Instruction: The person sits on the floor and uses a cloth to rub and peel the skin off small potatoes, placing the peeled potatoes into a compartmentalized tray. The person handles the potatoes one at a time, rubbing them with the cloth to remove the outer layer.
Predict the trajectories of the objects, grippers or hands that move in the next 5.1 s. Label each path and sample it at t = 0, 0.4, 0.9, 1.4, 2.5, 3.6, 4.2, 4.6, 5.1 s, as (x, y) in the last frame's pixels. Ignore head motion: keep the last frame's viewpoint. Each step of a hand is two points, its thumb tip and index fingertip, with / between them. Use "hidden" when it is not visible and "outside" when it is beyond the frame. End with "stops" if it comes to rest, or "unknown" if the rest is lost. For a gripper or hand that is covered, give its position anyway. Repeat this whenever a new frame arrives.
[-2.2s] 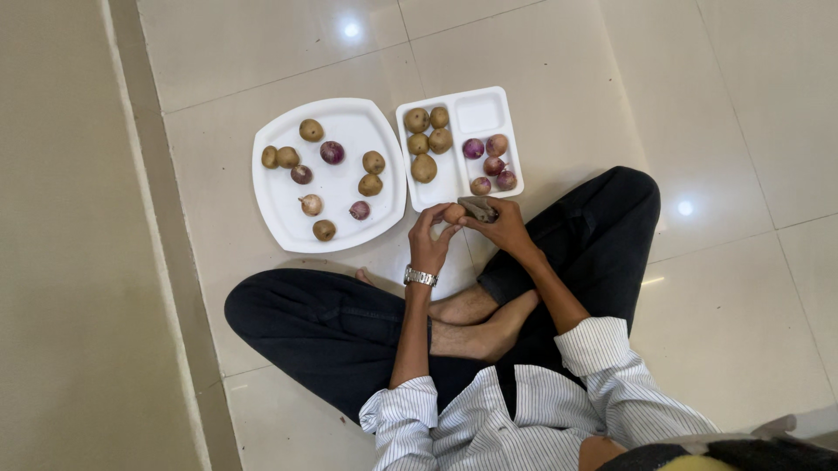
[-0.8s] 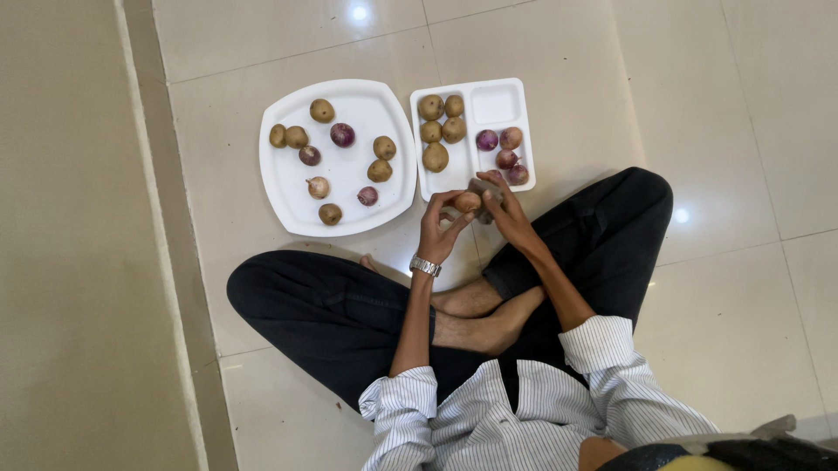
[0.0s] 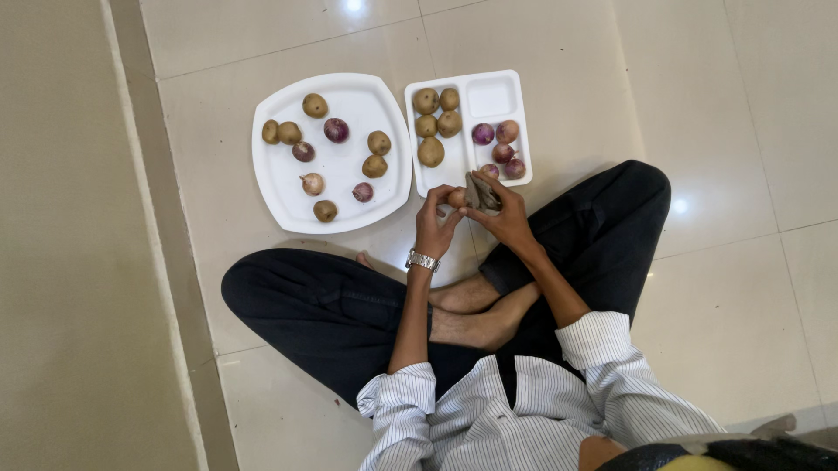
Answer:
small tan onion: (458, 198) (462, 197) (460, 200) (459, 207) (464, 200) (455, 205) (435, 218) stops
grey cloth: (482, 192) (490, 197) (481, 200) (486, 198) (486, 201) (475, 206) (448, 236) (446, 236) (452, 222)
left hand: (467, 208)/(451, 188) (470, 210)/(461, 186) (468, 210)/(452, 194) (466, 218)/(455, 196) (466, 213)/(457, 190) (444, 192)/(448, 196) (431, 204)/(434, 209) (431, 204)/(431, 210) (432, 204)/(436, 214)
right hand: (463, 212)/(473, 177) (466, 211)/(475, 189) (464, 210)/(465, 185) (469, 209)/(473, 186) (467, 211)/(469, 186) (464, 215)/(460, 184) (460, 246)/(442, 225) (459, 246)/(443, 224) (457, 231)/(449, 214)

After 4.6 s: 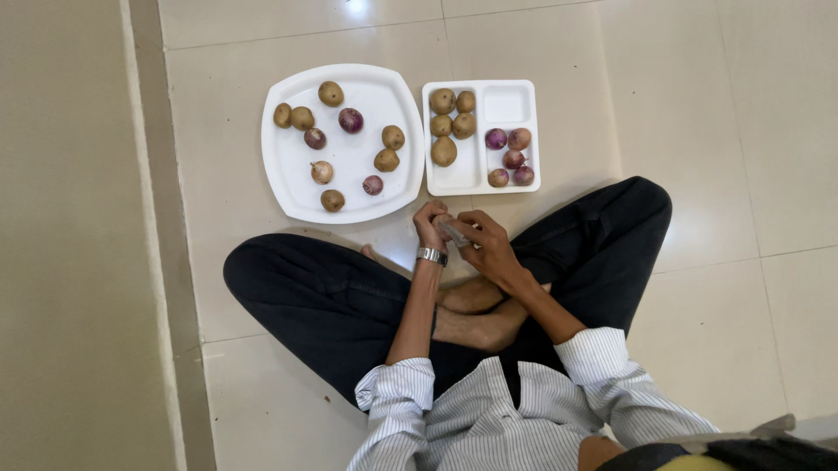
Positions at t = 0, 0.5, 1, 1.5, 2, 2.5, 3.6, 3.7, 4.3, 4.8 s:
grey cloth: (454, 232) (460, 219) (462, 231) (462, 231) (459, 233) (449, 244) (450, 248) (458, 238) (452, 233) (462, 228)
left hand: (438, 207)/(438, 212) (439, 206)/(443, 217) (438, 208)/(442, 223) (433, 214)/(437, 226) (434, 213)/(431, 225) (431, 210)/(426, 221) (434, 216)/(431, 225) (433, 219)/(429, 229) (437, 212)/(435, 224) (447, 203)/(453, 211)

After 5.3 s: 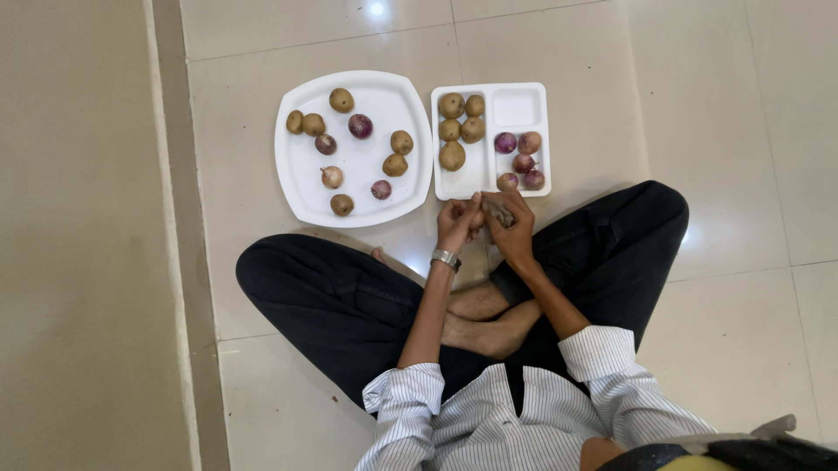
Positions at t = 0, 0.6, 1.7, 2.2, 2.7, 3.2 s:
small tan onion: (475, 217) hidden (473, 220) (471, 214) (502, 176) (505, 172)
grey cloth: (498, 212) (470, 213) (486, 206) (546, 178) (562, 178) (558, 177)
left hand: (473, 195)/(471, 209) (443, 195)/(455, 199) (459, 200)/(472, 212) (479, 210)/(467, 205) (509, 176)/(500, 167) (509, 178)/(501, 164)
right hand: (487, 206)/(489, 194) (469, 221)/(463, 199) (483, 211)/(475, 194) (553, 177)/(554, 166) (570, 176)/(569, 166) (568, 174)/(564, 164)

